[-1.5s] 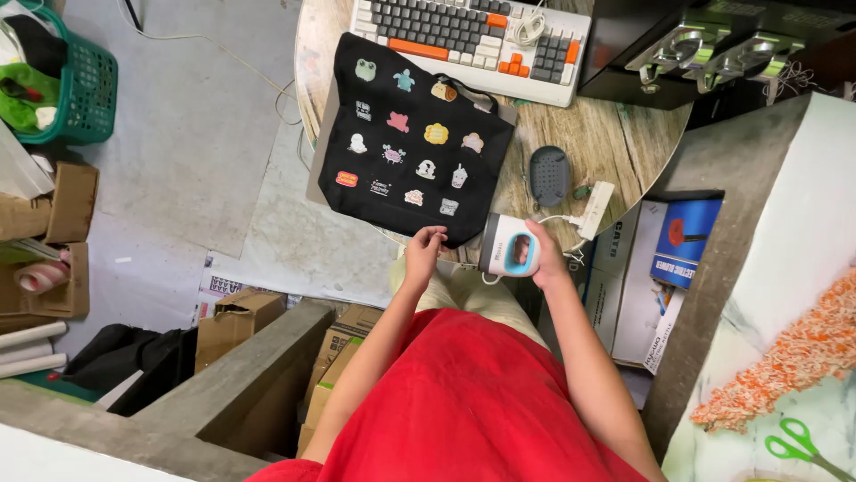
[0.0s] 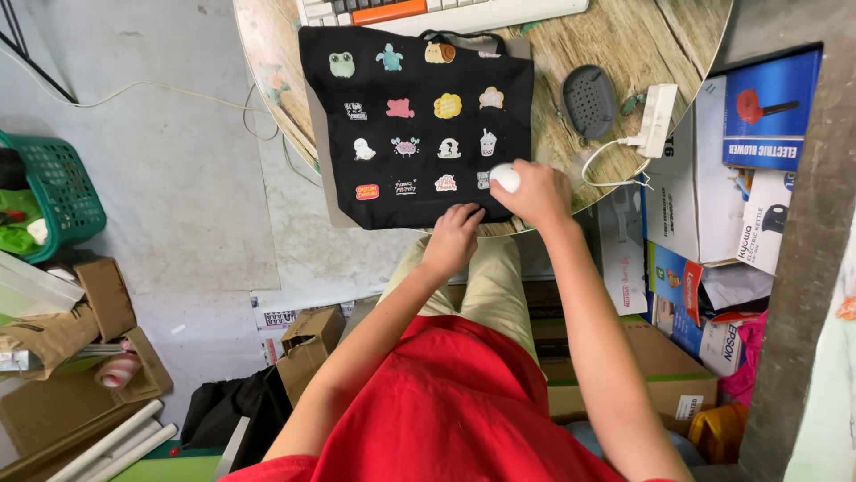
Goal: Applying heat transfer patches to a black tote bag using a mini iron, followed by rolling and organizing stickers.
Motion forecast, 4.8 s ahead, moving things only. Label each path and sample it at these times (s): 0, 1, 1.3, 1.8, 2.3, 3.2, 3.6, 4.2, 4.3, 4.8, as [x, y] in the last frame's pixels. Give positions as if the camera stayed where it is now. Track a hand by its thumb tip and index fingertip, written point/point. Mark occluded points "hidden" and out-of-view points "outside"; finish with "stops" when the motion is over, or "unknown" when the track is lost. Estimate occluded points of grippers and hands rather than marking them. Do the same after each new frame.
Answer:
white and blue mini iron: [511, 182] [488, 175] [488, 175] [488, 174] [489, 174] [490, 180] [488, 176] [493, 172] [493, 173] [508, 169]
left hand: [474, 236]/[481, 211] [466, 243]/[478, 208] [462, 211]/[440, 175] [460, 212]/[451, 175] [470, 236]/[455, 251] [541, 177]/[546, 162] [538, 178]/[543, 162] [540, 177]/[544, 160] [540, 178]/[544, 161] [548, 188]/[552, 174]
right hand: [492, 182]/[512, 177] [473, 183]/[488, 171] [471, 182]/[489, 169] [471, 181]/[489, 167] [472, 181]/[489, 169] [473, 205]/[482, 180] [482, 194]/[490, 168] [478, 178]/[487, 149] [477, 173]/[486, 145] [472, 194]/[480, 168]

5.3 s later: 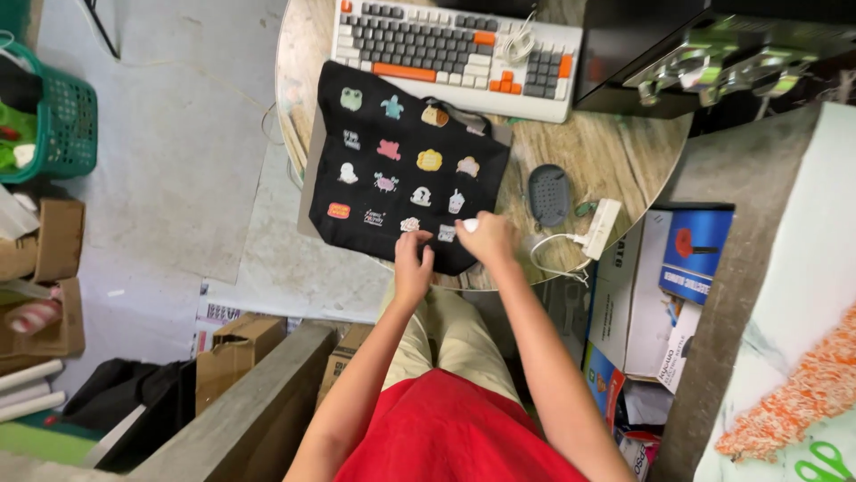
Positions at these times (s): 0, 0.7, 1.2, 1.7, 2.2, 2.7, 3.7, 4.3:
white and blue mini iron: [476, 230] [483, 242] [481, 244] [480, 243] [447, 226] hidden hidden [441, 238]
left hand: [424, 247]/[425, 236] [443, 236]/[453, 223] [448, 229]/[453, 227] [430, 236]/[430, 227] [419, 223]/[409, 229] [486, 200]/[479, 203] [478, 205]/[477, 206] [454, 179]/[462, 185]
right hand: [457, 223]/[476, 228] [474, 231]/[493, 239] [473, 231]/[492, 239] [473, 230]/[492, 239] [430, 215]/[446, 226] [438, 228]/[446, 208] [435, 224]/[447, 195] [428, 231]/[440, 234]

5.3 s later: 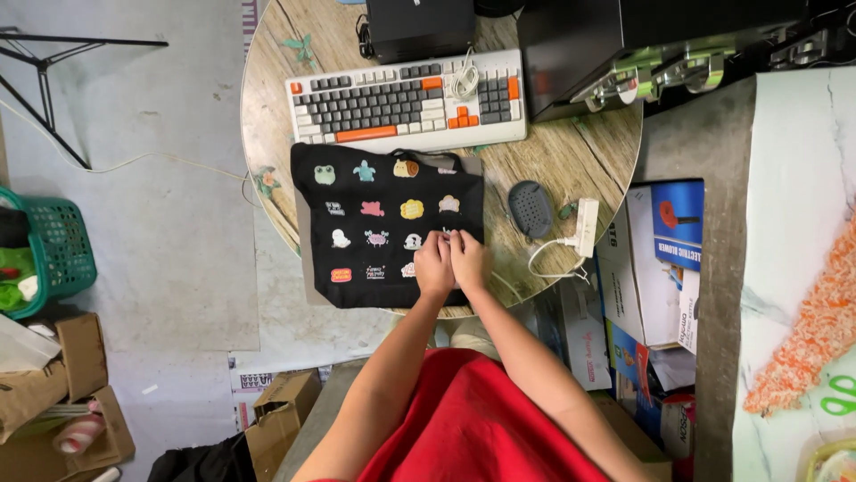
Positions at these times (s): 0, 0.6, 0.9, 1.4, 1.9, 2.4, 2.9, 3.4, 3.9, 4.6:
left hand: [443, 235]/[447, 238] [449, 238]/[452, 240] [448, 240]/[451, 240] [448, 240]/[451, 240] [447, 237]/[447, 240] [450, 240]/[451, 241] [452, 238]/[450, 238] [451, 238]/[449, 239] [446, 240]/[448, 242] [412, 242]/[432, 239]
right hand: [453, 231]/[454, 239] [457, 229]/[455, 241] [455, 230]/[454, 242] [455, 230]/[454, 239] [448, 236]/[449, 240] [450, 236]/[450, 241] [446, 238]/[445, 238] [445, 238]/[446, 238] [447, 237]/[449, 241] [433, 268]/[441, 260]

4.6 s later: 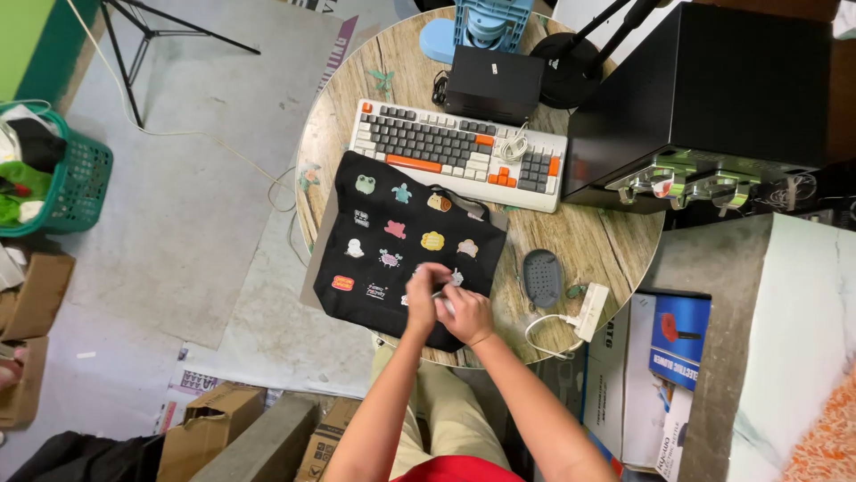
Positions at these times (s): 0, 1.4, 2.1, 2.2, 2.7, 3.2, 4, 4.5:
left hand: [424, 268]/[443, 272] [469, 306]/[471, 292] [465, 303]/[465, 286] [466, 304]/[463, 287] [466, 301]/[466, 287] stops

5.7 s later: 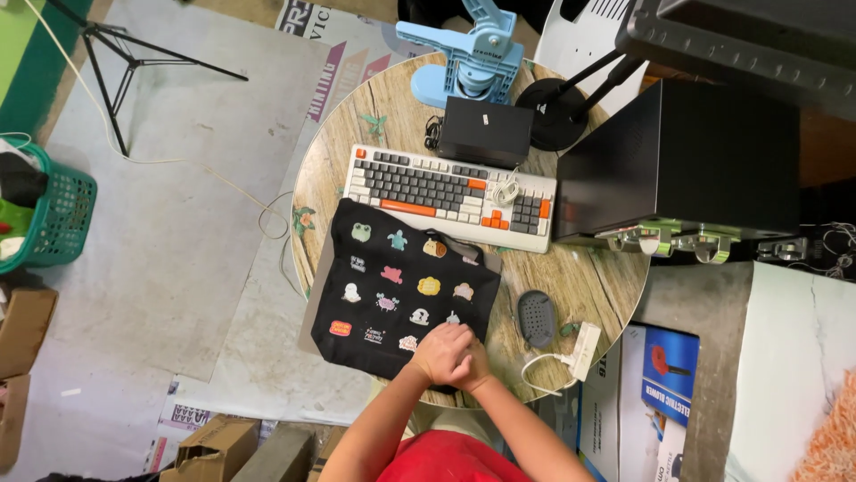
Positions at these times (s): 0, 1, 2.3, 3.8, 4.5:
left hand: [470, 361]/[469, 342] [471, 348]/[469, 341] [467, 354]/[464, 343] [461, 351]/[457, 344] [454, 357]/[442, 331]
right hand: [440, 354]/[439, 336] [436, 358]/[443, 341] [437, 368]/[437, 353] [433, 367]/[434, 354] [434, 373]/[440, 365]

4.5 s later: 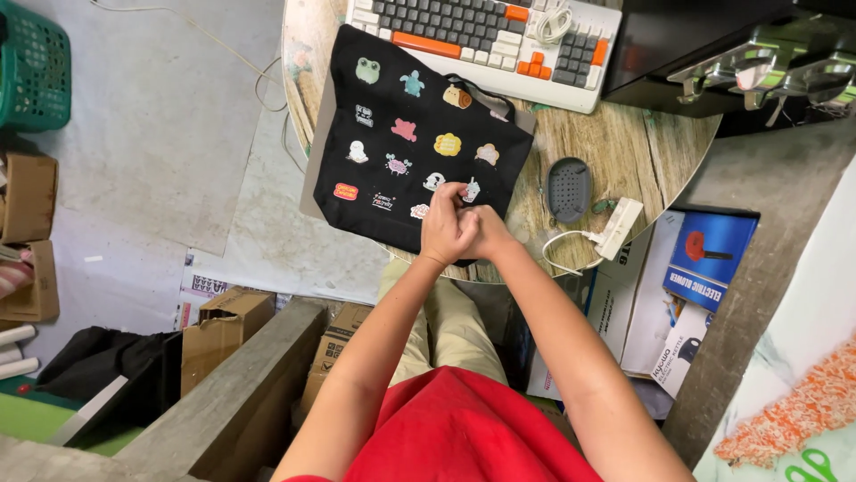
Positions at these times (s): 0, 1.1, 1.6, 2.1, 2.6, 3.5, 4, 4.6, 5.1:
white and blue mini iron: hidden [452, 210] [455, 215] [449, 211] [451, 211] [452, 219] [458, 222] [498, 239] [582, 195]
left hand: [476, 217]/[464, 186] [442, 234]/[440, 229] [439, 268]/[444, 239] [435, 267]/[444, 240] [437, 269]/[445, 240] [439, 270]/[443, 242] [441, 268]/[444, 241] [444, 259]/[447, 244] [463, 273]/[469, 263]
right hand: [450, 240]/[457, 231] [436, 216]/[438, 201] [441, 225]/[442, 208] [434, 222]/[435, 204] [437, 221]/[437, 205] [438, 227]/[437, 210] [445, 228]/[446, 212] [482, 235]/[488, 224] [581, 176]/[600, 169]

